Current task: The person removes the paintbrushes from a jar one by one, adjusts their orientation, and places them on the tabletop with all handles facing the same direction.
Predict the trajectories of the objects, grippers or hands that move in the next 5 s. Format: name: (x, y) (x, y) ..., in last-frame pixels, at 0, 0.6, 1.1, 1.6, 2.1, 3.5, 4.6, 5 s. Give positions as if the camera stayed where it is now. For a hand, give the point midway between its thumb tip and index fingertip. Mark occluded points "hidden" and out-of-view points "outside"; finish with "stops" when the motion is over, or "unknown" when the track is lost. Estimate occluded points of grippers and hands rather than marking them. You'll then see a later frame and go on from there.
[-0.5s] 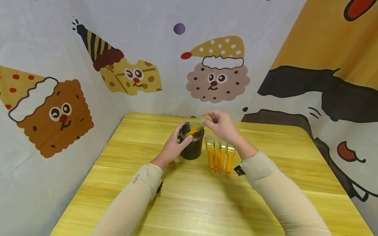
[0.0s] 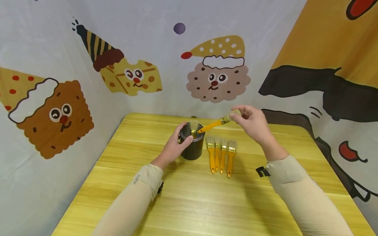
orange-handled paintbrush: (217, 123) (246, 142) (242, 158) (238, 160) stops
orange-handled paintbrush: (194, 131) (194, 131) (194, 131) (194, 131) (194, 131) (195, 130) (265, 158) (257, 165)
right hand: (232, 112) (257, 126) (246, 139) (242, 141) (234, 129) (193, 124) (270, 143) (261, 149)

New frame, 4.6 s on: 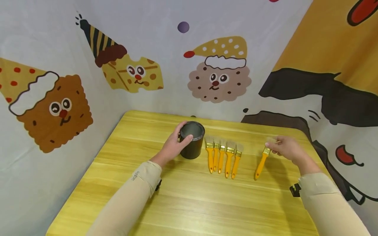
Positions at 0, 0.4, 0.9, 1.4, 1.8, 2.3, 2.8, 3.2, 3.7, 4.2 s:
orange-handled paintbrush: (263, 159) (255, 166) (247, 164) (245, 163) stops
right hand: (269, 145) (259, 150) (249, 149) stops

